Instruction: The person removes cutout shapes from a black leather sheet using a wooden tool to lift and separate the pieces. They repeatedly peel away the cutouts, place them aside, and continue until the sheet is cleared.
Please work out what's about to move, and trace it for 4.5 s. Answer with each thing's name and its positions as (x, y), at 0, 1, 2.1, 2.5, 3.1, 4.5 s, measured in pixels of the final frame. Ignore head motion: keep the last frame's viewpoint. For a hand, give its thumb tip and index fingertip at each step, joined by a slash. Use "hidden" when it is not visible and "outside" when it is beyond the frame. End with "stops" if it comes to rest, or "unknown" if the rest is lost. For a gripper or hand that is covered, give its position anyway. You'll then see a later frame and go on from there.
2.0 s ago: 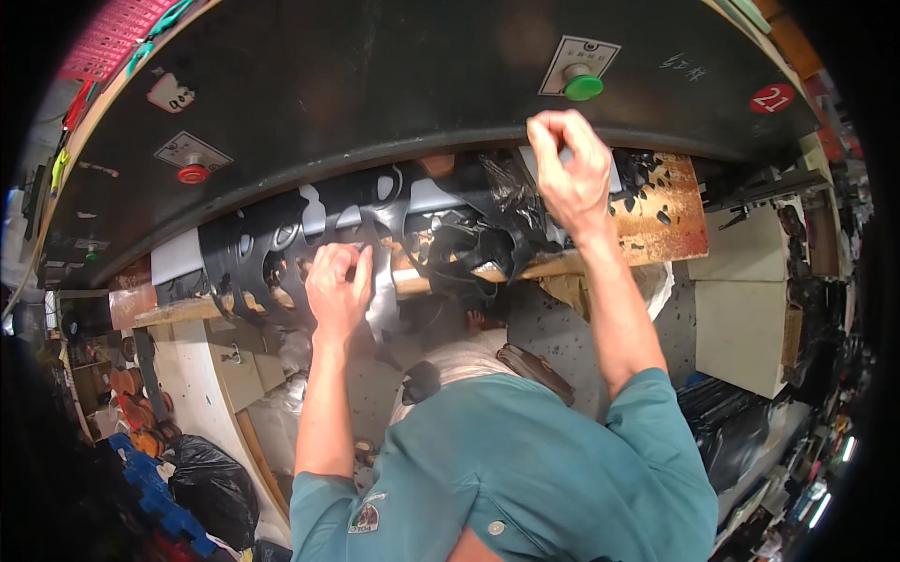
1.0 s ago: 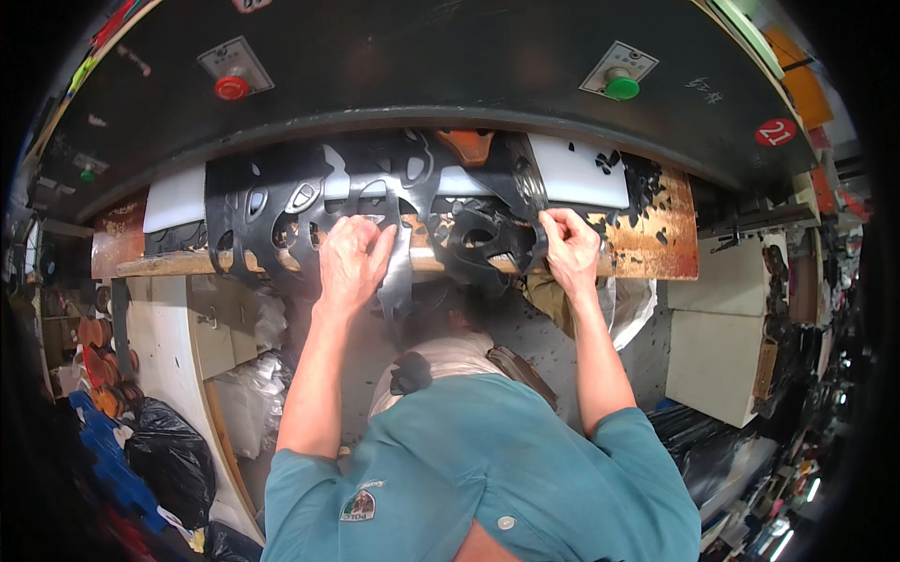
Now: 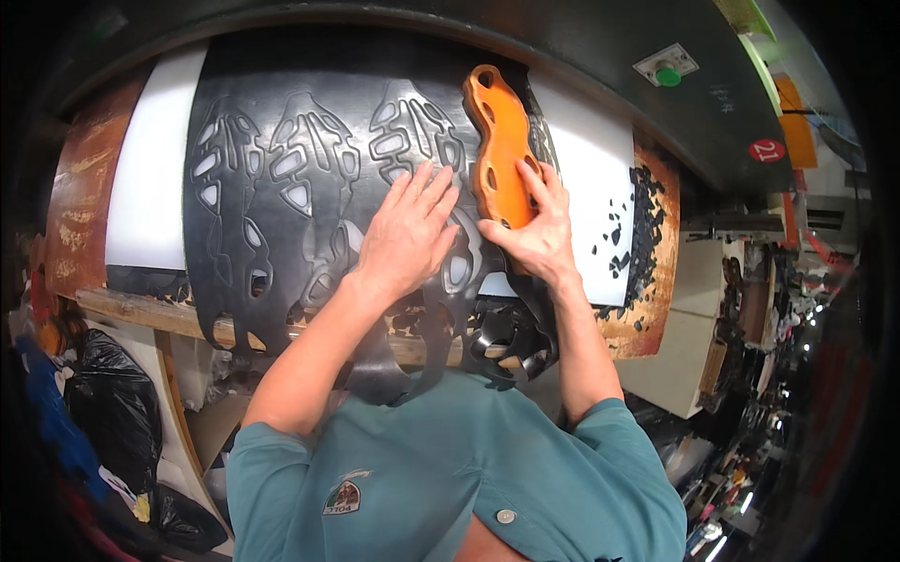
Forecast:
orange wooden cutting die: (502, 148) (637, 208) (560, 203) stops
large black leather sheet: (352, 190) (352, 190) (369, 183) (362, 171) (385, 158) (385, 158)
narrow black leather cutout: hidden (504, 173) (485, 186) (567, 163) (566, 144) (540, 140)
left hand: (450, 229)/(453, 190) (476, 228)/(461, 170) (479, 211)/(488, 205) (437, 213)/(441, 208) (576, 220)/(562, 177) (555, 195)/(547, 180)
right hand: (489, 226)/(526, 166) (623, 257)/(633, 215) (497, 251)/(504, 215) (613, 187)/(599, 187) (603, 194)/(572, 181) (569, 193)/(547, 193)

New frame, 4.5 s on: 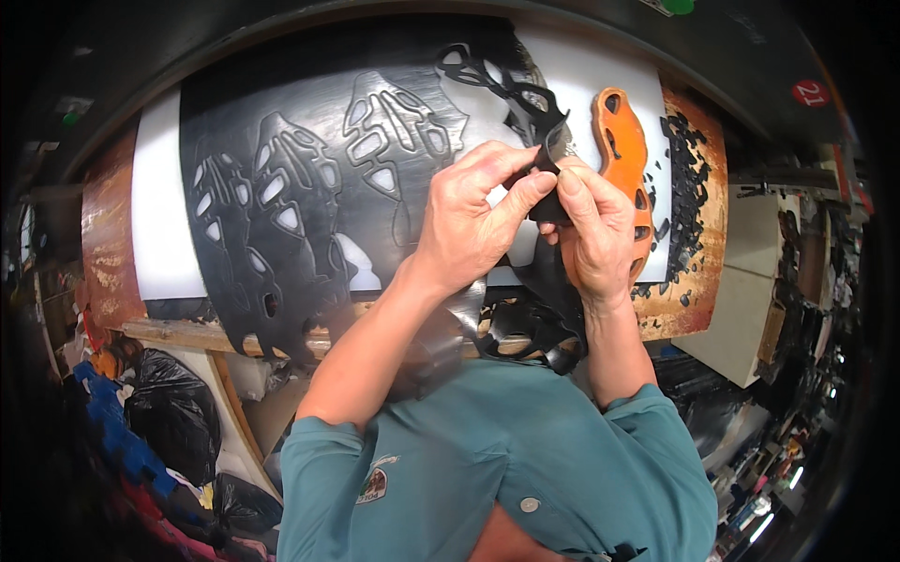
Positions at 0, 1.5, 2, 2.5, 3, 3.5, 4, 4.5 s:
large black leather sheet: (345, 183) (337, 204) (316, 199) (290, 194) (284, 199) (263, 191) (217, 158) (217, 158)
narrow black leather cutout: (527, 112) (434, 142) (292, 134) (265, 108) (266, 124) (350, 137) (295, 175) (301, 214)
wide black leather cutout: (228, 211) (228, 211) (228, 211) (229, 202) (234, 212) (287, 201) (232, 222) (256, 249)
left hand: (548, 180)/(540, 161) (195, 175)/(179, 173) (200, 149)/(197, 148) (209, 139)/(220, 135) (212, 145)/(224, 139) (200, 154)/(214, 150) (259, 212)/(236, 190) (252, 240)/(248, 223)
right hand: (565, 177)/(540, 177) (453, 99)/(434, 52) (246, 141)/(267, 123) (211, 127)/(255, 125) (225, 146)/(255, 140) (314, 126)/(324, 97) (272, 171)/(262, 165) (271, 225)/(266, 210)

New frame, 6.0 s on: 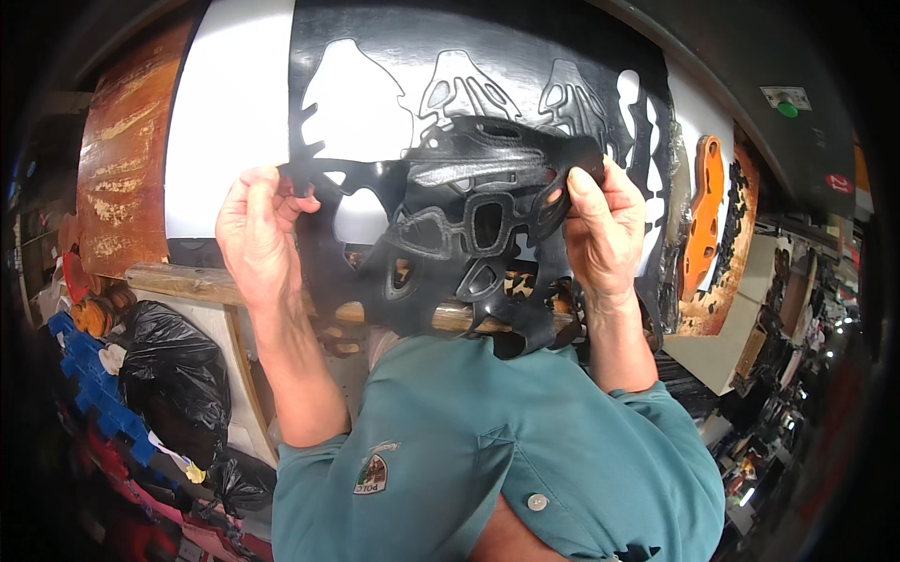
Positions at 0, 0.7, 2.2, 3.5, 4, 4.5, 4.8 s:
narrow black leather cutout: (562, 176) (526, 211) (501, 229) (512, 229) (523, 227) (546, 216) (566, 211)
wide black leather cutout: (478, 197) (509, 218) (489, 236) (501, 218) (506, 217) (508, 229) (502, 232)
left hand: (262, 167)/(280, 169) (481, 197)/(465, 172) (469, 223)/(464, 201) (458, 208)/(470, 177) (434, 212)/(449, 156) (478, 238)/(485, 200) (467, 227)/(473, 193)
right hand: (582, 178)/(565, 170) (538, 204)/(505, 183) (509, 219)/(479, 201) (559, 174)/(501, 169) (567, 180)/(492, 172) (523, 220)/(515, 197) (511, 219)/(516, 199)

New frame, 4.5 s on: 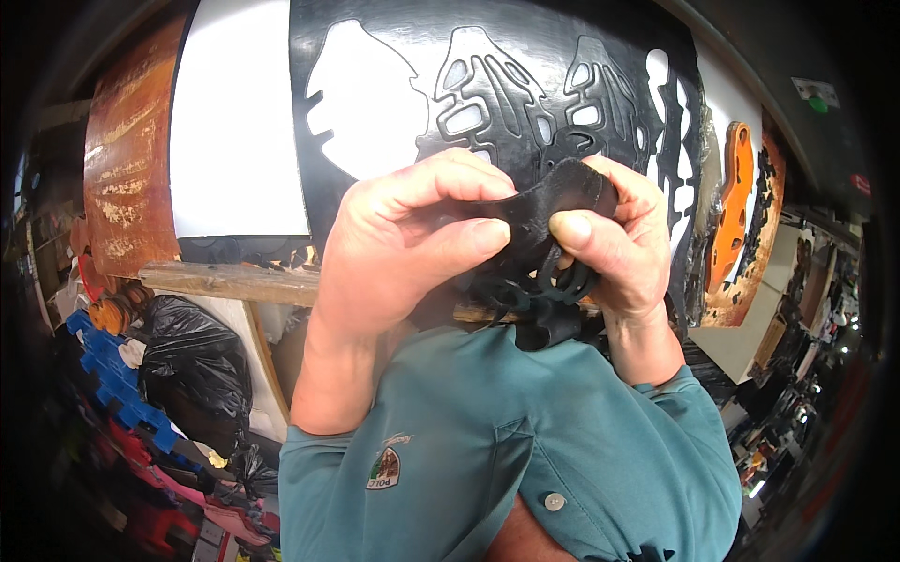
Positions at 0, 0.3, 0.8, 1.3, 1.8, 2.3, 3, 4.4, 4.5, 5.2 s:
large black leather sheet: (471, 133) (471, 133) (471, 133) (471, 133) (471, 133) (471, 133) (471, 133) (499, 105) (497, 106) (479, 118)
narrow black leather cutout: (577, 218) (598, 212) (593, 208) (564, 190) (580, 178) (577, 181) (685, 147) (760, 125) (767, 138) hidden
wide black leather cutout: (534, 225) (528, 226) (520, 229) (498, 225) (509, 213) (512, 206) (656, 154) (742, 137) (748, 149) hidden
wide black leather cutout: (488, 105) (488, 105) (488, 105) (488, 105) (488, 105) (488, 105) (488, 105) (488, 105) (488, 105) (492, 143)
left hand: (502, 240)/(511, 199) (490, 227)/(497, 189) (479, 234)/(486, 217) (451, 225)/(493, 209) (460, 211)/(497, 186) (485, 196)/(480, 171) (221, 218)/(234, 218) (418, 55)/(429, 52) stops
right hand: (552, 223)/(542, 195) (539, 220)/(544, 197) (531, 214)/(544, 195) (507, 206)/(511, 187) (515, 195)/(522, 171) (508, 196)/(513, 182) (762, 127)/(754, 115) (792, 99)/(804, 66) unknown

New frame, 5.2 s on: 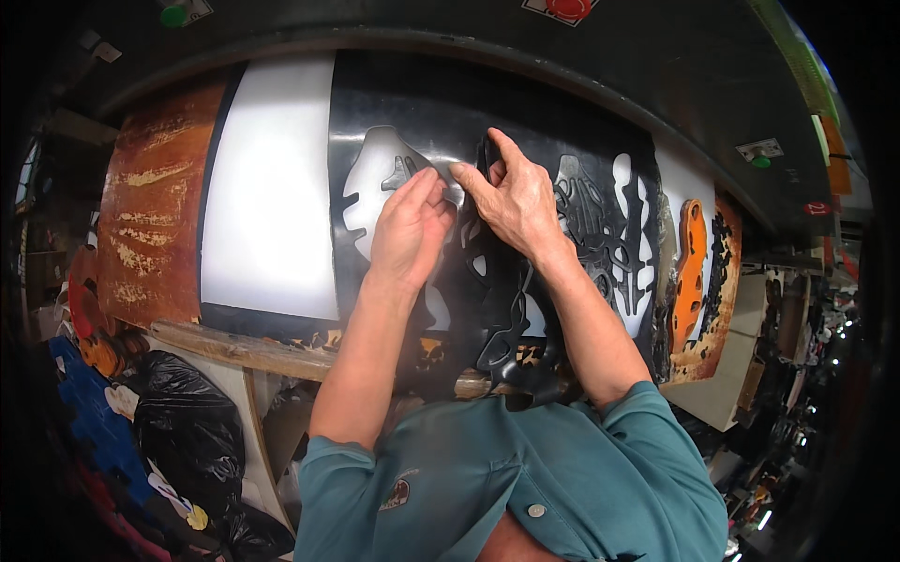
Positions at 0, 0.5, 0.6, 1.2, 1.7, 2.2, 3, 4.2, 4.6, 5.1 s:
large black leather sheet: (478, 232) (475, 240) (476, 242) (461, 242) (477, 218) (477, 218) (477, 218) (468, 241) (484, 270) (454, 272)
wide black leather cutout: (489, 253) (490, 258) (490, 255) (573, 241) (609, 244) (594, 260) (582, 266) (570, 255) (583, 259) (583, 259)
left hand: (428, 172)/(438, 168) (449, 179)/(449, 168) (453, 181)/(452, 169) (438, 178)/(434, 170) (593, 266)/(583, 215) (572, 273)/(555, 237) (541, 291)/(555, 259) (465, 238)/(461, 250) (406, 207)/(437, 206) (294, 223)/(306, 229)
right hand: (462, 170)/(498, 136) (477, 166)/(492, 142) (475, 163)/(491, 140) (612, 187)/(616, 159) (616, 257)/(609, 213) (602, 263)/(588, 230) (576, 298)/(581, 238) (599, 270)/(601, 219) (632, 273)/(625, 223) (652, 254)/(652, 213)

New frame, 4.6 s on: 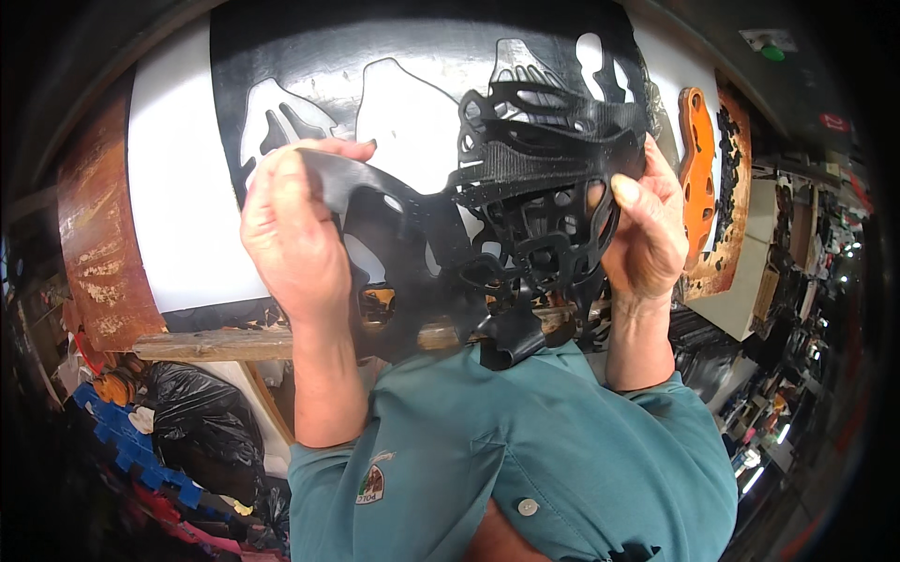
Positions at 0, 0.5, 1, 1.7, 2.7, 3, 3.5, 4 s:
large black leather sheet: (408, 211) (391, 211) (430, 203) (430, 203) (416, 139) (415, 138) (413, 138) (486, 145)
wide black leather cutout: (541, 176) (543, 177) (704, 160) (617, 162) (594, 164) (589, 164) (701, 170) (717, 181)
wide black leather cutout: (520, 63) (520, 63) (520, 63) (520, 63) (557, 132) (568, 137) (704, 185) (720, 192)
left hand: (285, 162)/(327, 146) (205, 212)/(215, 215) (247, 180)/(265, 138) (441, 76)/(457, 76) (502, 69)/(512, 71) (519, 68)/(532, 80) (474, 87)/(494, 95) (461, 70)/(478, 74)
right hand: (622, 189)/(606, 117) (648, 160)/(643, 103) (812, 202)/(824, 170) (570, 71)/(575, 37) (508, 39)/(538, 46) (531, 36)/(534, 36) (772, 128)/(760, 102) (787, 152)/(783, 138)

